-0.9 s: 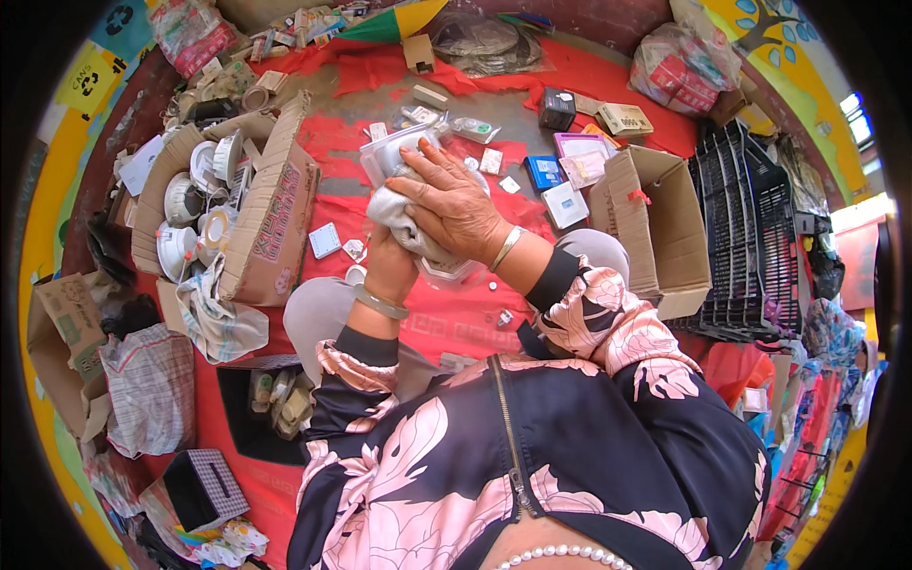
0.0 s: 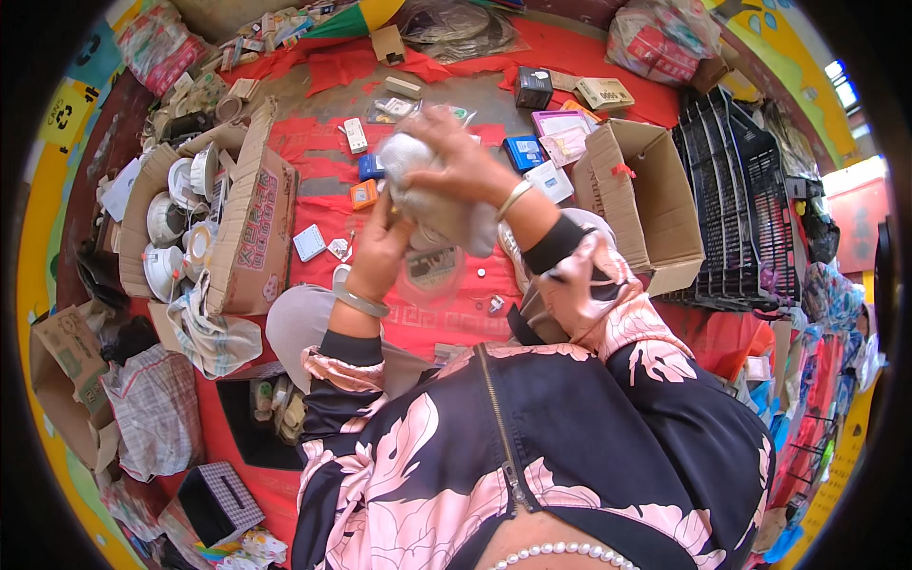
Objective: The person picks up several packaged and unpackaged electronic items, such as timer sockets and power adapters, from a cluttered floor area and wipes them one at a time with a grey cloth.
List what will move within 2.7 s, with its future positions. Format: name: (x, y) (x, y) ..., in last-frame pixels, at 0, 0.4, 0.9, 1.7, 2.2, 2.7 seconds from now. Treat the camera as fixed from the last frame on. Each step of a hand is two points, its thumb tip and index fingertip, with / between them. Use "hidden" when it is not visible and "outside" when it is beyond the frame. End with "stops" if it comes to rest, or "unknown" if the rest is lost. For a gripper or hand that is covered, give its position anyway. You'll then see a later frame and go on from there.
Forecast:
white timer socket in clear plastic package: (425, 228) (423, 226) (423, 245) (438, 251) (369, 212) (389, 212)
grey cloth: (432, 192) (443, 198) (408, 228) (476, 186) (499, 157) (403, 131)
left hand: (411, 211)/(404, 174) (433, 223)/(413, 175) (445, 251)/(435, 208) (433, 269)/(426, 207) (357, 221)/(342, 182) (385, 212)/(361, 175)
right hand: (420, 160)/(423, 118) (417, 145)/(423, 144) (421, 222)/(395, 199) (456, 185)/(435, 159) (475, 138)/(471, 128) (413, 146)/(410, 128)

